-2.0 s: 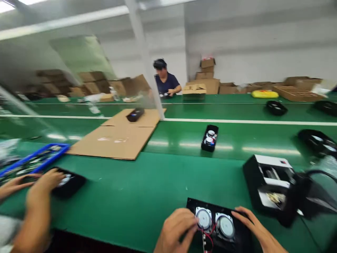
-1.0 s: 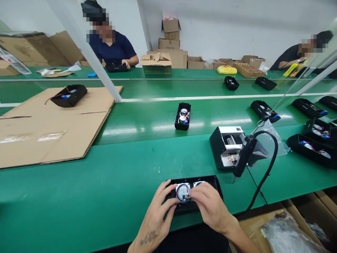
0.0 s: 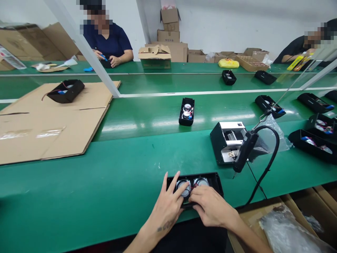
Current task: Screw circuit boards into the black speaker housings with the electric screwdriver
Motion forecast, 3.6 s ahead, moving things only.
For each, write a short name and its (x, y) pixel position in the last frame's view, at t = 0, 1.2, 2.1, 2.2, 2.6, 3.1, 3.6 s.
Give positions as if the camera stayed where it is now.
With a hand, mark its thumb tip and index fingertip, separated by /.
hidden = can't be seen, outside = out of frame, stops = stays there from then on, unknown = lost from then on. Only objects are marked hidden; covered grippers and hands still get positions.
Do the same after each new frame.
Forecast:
black speaker housing: (195, 189) (193, 175) (194, 176) (194, 176) (194, 190) (189, 187) (192, 181)
black electric screwdriver: (245, 151) (245, 151) (245, 151) (245, 151) (245, 151) (256, 157) (274, 144)
left hand: (184, 205)/(188, 196) (187, 190)/(176, 182) (188, 187)/(180, 183) (187, 191)/(183, 185) (185, 208)/(182, 202) (188, 205)/(181, 200) (190, 200)/(184, 195)
right hand: (195, 207)/(189, 206) (189, 185)/(185, 175) (187, 185)/(181, 175) (188, 189)/(182, 177) (244, 162)/(259, 150) (240, 158)/(243, 157) (245, 142)/(253, 140)

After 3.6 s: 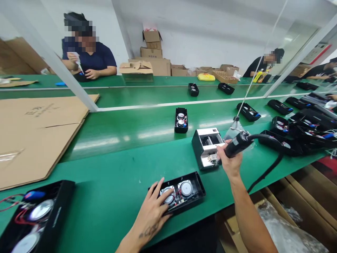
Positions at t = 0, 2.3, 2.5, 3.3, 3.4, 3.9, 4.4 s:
black electric screwdriver: (235, 146) hidden (215, 189) (227, 154) (231, 157) (243, 148) (238, 144)
left hand: (173, 214)/(166, 210) (176, 205)/(180, 198) (174, 211)/(171, 206) (184, 207)/(183, 198) (184, 206)/(183, 199) stops

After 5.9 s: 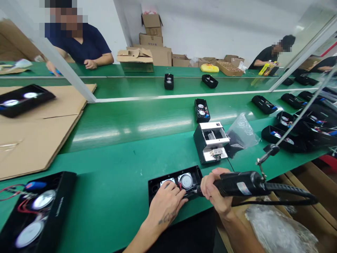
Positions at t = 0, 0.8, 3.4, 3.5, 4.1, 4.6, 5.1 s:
black speaker housing: (176, 186) (174, 183) (168, 114) stops
black speaker housing: (38, 213) (38, 213) (129, 191) (148, 187) (171, 187) stops
black electric screwdriver: (234, 185) (221, 202) (223, 151) stops
small green circuit board: hidden hidden (128, 159) (151, 157) (158, 188) (165, 184) (181, 173)
left hand: (186, 197)/(182, 196) (186, 197)/(183, 197) (122, 195)/(123, 186) (139, 195)/(140, 184) (144, 197)/(147, 187) (147, 198)/(149, 183) (157, 184)/(160, 187)
right hand: (210, 184)/(216, 174) (189, 197)/(197, 194) (157, 199)/(157, 181) (157, 193)/(162, 170) (176, 172)/(162, 172) (169, 183)/(168, 184) (182, 174)/(177, 174)

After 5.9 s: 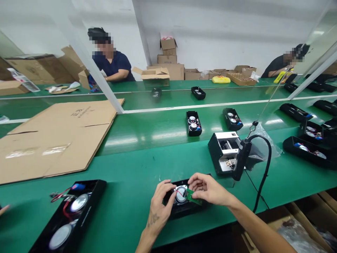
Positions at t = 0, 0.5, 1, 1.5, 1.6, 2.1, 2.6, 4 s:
black speaker housing: (189, 195) (193, 193) (191, 194) (193, 183) (189, 182) (190, 182) (192, 182) (192, 190)
black electric screwdriver: (242, 160) (242, 160) (242, 160) (242, 160) (242, 160) (242, 160) (242, 160) (250, 151)
small green circuit board: (193, 196) (186, 204) hidden hidden hidden hidden hidden (194, 199)
left hand: (174, 191)/(176, 190) (177, 213)/(183, 203) (176, 210)/(184, 204) (179, 200)/(180, 197) (181, 195)/(175, 192) (184, 194)/(174, 190) (183, 200)/(177, 195) (188, 208)/(184, 205)
right hand: (191, 199)/(189, 189) (191, 206)/(185, 210) (191, 209)/(183, 209) (190, 194)/(183, 191) (188, 190)/(184, 188) (185, 193)/(182, 185) (186, 196)/(180, 188) (234, 153)/(240, 155)

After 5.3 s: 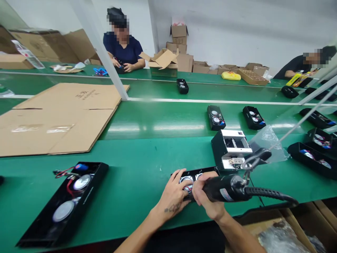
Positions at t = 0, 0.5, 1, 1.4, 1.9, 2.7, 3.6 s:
black speaker housing: (195, 183) (197, 183) (191, 184) (190, 186) (189, 186) stops
black electric screwdriver: (222, 189) (213, 203) (245, 182) (264, 169) (297, 214) (279, 212) (244, 194)
left hand: (191, 198)/(193, 193) (191, 196)/(194, 191) (184, 199)/(183, 197) (177, 197)/(180, 197) (204, 207)/(205, 196) (207, 213)/(203, 212) (194, 196)/(193, 195)
right hand: (197, 189)/(201, 181) (185, 197)/(189, 196) unknown

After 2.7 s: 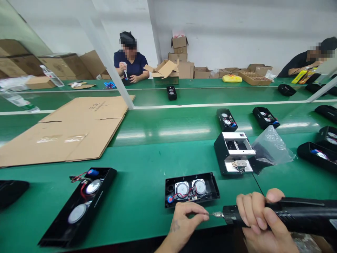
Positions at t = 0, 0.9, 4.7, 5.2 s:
black speaker housing: (192, 190) (191, 190) (178, 120) (178, 120)
black speaker housing: (83, 204) (83, 204) (83, 204) (79, 210)
black electric screwdriver: (284, 216) (248, 197) (249, 162) (249, 162)
left hand: (209, 216)/(206, 216) (198, 200)/(196, 199) (153, 159)/(151, 150) (97, 221)/(98, 209)
right hand: (266, 209)/(269, 202) (221, 188)/(226, 185) unknown

